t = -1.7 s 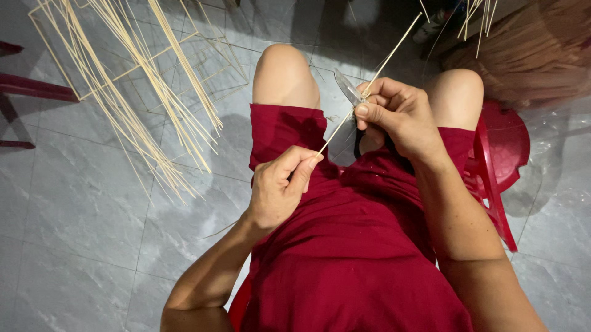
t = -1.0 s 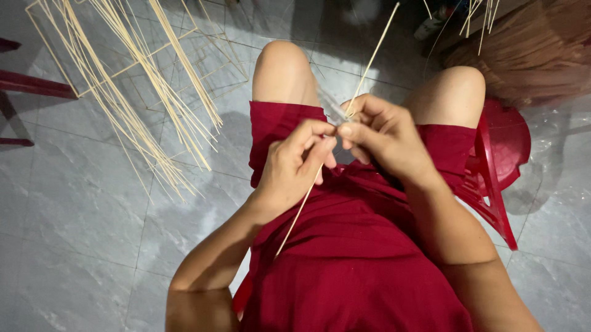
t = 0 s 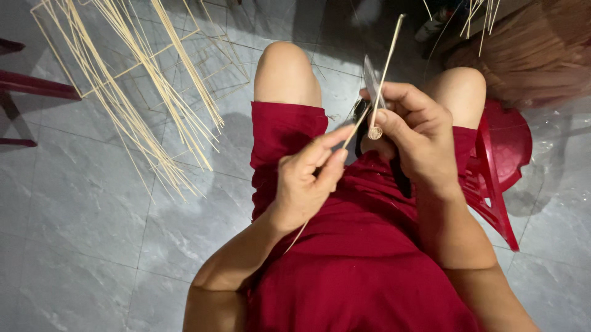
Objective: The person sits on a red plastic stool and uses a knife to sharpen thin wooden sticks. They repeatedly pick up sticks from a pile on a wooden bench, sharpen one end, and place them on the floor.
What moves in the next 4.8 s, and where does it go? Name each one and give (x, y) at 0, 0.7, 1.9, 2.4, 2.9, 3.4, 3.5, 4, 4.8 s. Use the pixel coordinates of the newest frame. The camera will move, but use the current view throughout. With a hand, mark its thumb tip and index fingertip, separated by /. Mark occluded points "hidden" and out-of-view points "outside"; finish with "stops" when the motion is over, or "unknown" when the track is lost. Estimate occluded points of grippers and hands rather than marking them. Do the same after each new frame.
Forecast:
black-handled knife: (386, 122) (394, 108) (398, 121) (399, 114) (428, 67) (406, 64) (396, 66) (376, 73) (371, 80)
thin wooden stick: (344, 148) (322, 170) (301, 190) (287, 188) (311, 135) (176, 134) (177, 126) (144, 69) hidden
curled wood shaving: (375, 131) (383, 49) (386, 77) (382, 63) (399, 14) (385, 25) (375, 47) hidden hidden
left hand: (344, 153)/(349, 124) (328, 162)/(337, 135) (321, 158)/(332, 136) (312, 136)/(319, 126) (286, 160)/(295, 158) (167, 114)/(173, 112) (160, 102)/(165, 100) (140, 39)/(140, 39) (126, 49)/(129, 48)
right hand: (374, 112)/(366, 91) (379, 97)/(401, 46) (397, 105)/(391, 73) (383, 109)/(376, 68) (434, 22)/(425, 5) (403, 26)/(397, 12) (392, 32)/(385, 23) (364, 43)/(361, 31) (356, 52)/(350, 41)

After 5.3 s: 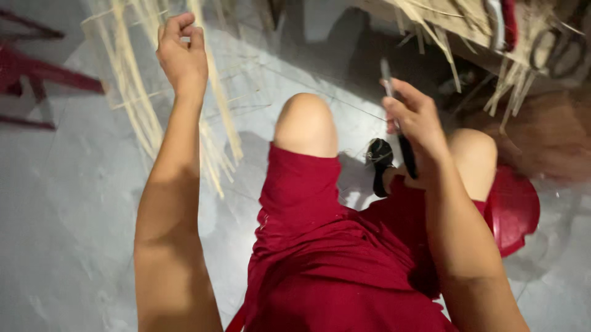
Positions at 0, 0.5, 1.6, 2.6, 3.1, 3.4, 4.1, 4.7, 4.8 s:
black-handled knife: (397, 120) (423, 90) (469, 49) (499, 65) (513, 66) (528, 47) (453, 72) (403, 85) (402, 87)
thin wooden stick: hidden hidden hidden outside outside outside outside (337, 0) outside
thin wooden stick: hidden hidden hidden hidden hidden hidden outside (339, 4) (339, 1)
left hand: (197, 30)/(192, 20) (359, 22)/(359, 16) outside outside outside outside outside (365, 52)/(365, 34) (365, 52)/(364, 34)
right hand: (387, 101)/(385, 84) (428, 58)/(421, 48) (482, 15)/(469, 10) (495, 31)/(487, 34) (536, 25)/(524, 24) (526, 20)/(515, 19) (435, 48)/(425, 47) (377, 62)/(375, 69) (377, 64)/(375, 72)

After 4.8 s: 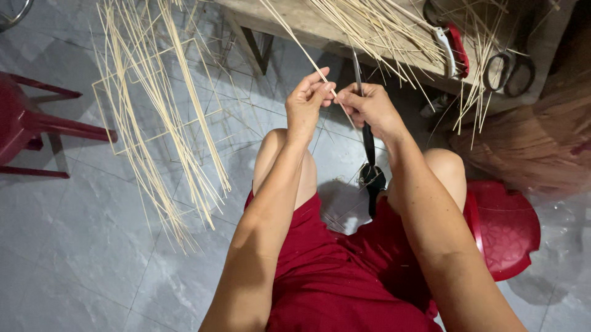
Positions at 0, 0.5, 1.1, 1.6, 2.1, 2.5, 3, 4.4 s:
black-handled knife: (364, 111) (368, 105) (364, 110) (373, 104) (495, 93) (499, 66) (409, 83) (420, 45)
thin wooden stick: (297, 42) (306, 49) (335, 46) (355, 59) (327, 59) (331, 60) (328, 69) (368, 60)
thin wooden stick: (299, 45) (326, 42) (311, 46) (316, 59) hidden hidden hidden hidden
left hand: (329, 84)/(327, 69) (325, 83)/(327, 72) (334, 81)/(340, 75) (338, 82)/(342, 75) (335, 83)/(325, 58) (334, 85)/(333, 73) stops
right hand: (339, 93)/(338, 100) (348, 87)/(347, 92) (341, 92)/(338, 94) (353, 85)/(354, 81) (501, 48)/(500, 45) (512, 31)/(509, 26) (385, 44)/(376, 38) (410, 13)/(411, 22)

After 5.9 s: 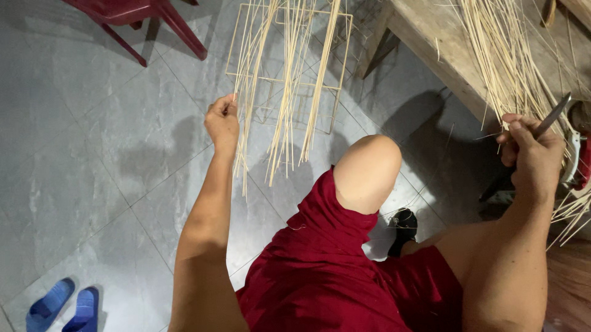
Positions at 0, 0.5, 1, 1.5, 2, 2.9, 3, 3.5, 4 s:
black-handled knife: (525, 148) (526, 147) (523, 153) (495, 109) (527, 102) (520, 168) (492, 172) (450, 182) (470, 171)
thin wooden stick: hidden hidden hidden hidden hidden (505, 113) (474, 88) (442, 64) (300, 74)
left hand: (234, 103)/(233, 95) (239, 113)/(237, 107) (328, 91)/(332, 74) (444, 115)/(452, 106) (435, 108)/(442, 101) (460, 122)/(467, 115) (460, 118)/(468, 110) (440, 98)/(448, 90) (303, 56)/(305, 43)
right hand: (515, 123)/(506, 118) (515, 122)/(507, 118) (519, 119)/(511, 115) (488, 96)/(494, 94) (520, 94)/(513, 95) (506, 138)/(504, 134) (469, 144)/(467, 142) (423, 168)/(420, 169) (445, 152)/(439, 148)

